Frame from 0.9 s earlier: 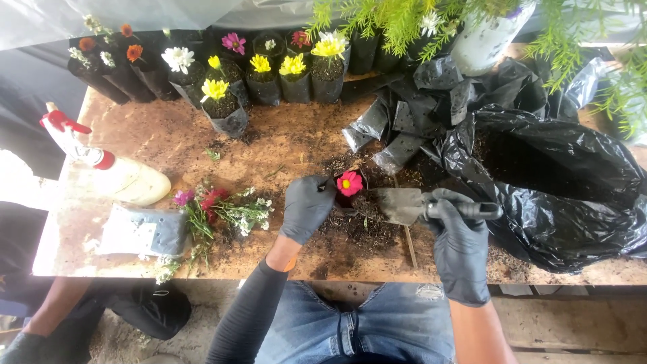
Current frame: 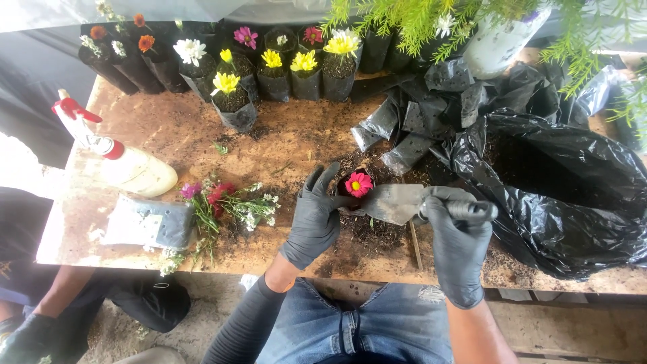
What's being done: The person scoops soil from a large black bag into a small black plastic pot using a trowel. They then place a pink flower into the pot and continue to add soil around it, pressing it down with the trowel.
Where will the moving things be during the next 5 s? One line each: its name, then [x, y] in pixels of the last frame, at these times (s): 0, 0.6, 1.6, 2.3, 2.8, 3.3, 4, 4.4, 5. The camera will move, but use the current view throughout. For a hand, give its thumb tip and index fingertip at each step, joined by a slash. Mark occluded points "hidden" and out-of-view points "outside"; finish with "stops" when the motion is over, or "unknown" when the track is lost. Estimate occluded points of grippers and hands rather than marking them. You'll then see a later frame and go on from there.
metal trowel with black handle: [417, 205] [417, 206] [419, 205] [544, 186] [571, 186] [513, 211] [410, 209] stops
left hand: [357, 200]/[335, 165] [337, 199]/[346, 187] [336, 205]/[346, 188] [338, 207]/[349, 196] [340, 212]/[348, 206] [337, 206]/[341, 201] [330, 206]/[342, 195] [337, 207]/[347, 192] [337, 203]/[349, 184]
right hand: [424, 198]/[430, 193] [422, 202]/[426, 193] [425, 200]/[436, 192] [548, 183]/[564, 177] [599, 188]/[609, 185] [544, 217]/[540, 218] [425, 209]/[434, 198] [432, 199]/[441, 193] [416, 208]/[430, 200]

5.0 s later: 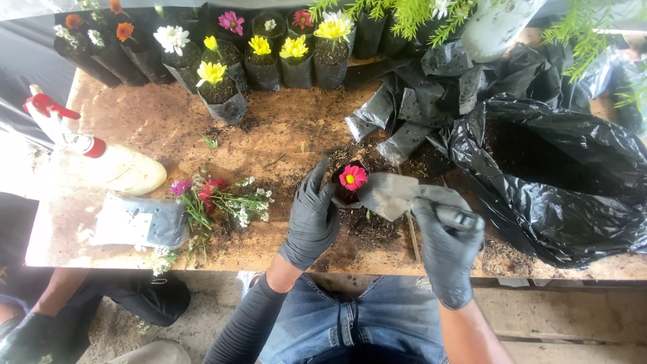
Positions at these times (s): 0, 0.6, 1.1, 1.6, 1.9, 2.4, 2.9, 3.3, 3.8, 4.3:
metal trowel with black handle: [409, 200] [594, 188] [551, 175] [576, 173] [539, 186] [436, 174] [420, 175] [427, 193] [427, 186] [421, 190]
small black plastic pot with pink flower: [351, 187] [352, 189] [355, 191] [359, 176] stops
left hand: [330, 198]/[342, 179] [331, 202]/[332, 173] [356, 225]/[323, 185] [346, 197]/[331, 160] [344, 193]/[347, 171] [344, 189]/[349, 161] [349, 163]/[344, 149] [351, 180]/[348, 156] [348, 194]/[365, 181] [340, 197]/[353, 174]
right hand: [411, 202]/[426, 193] [580, 191]/[589, 201] [551, 171]/[566, 164] [595, 179]/[616, 174] [561, 197]/[576, 190] [438, 174]/[455, 165] [417, 171]/[431, 164] [431, 190]/[443, 183] [431, 183]/[445, 175] [426, 189]/[439, 181]

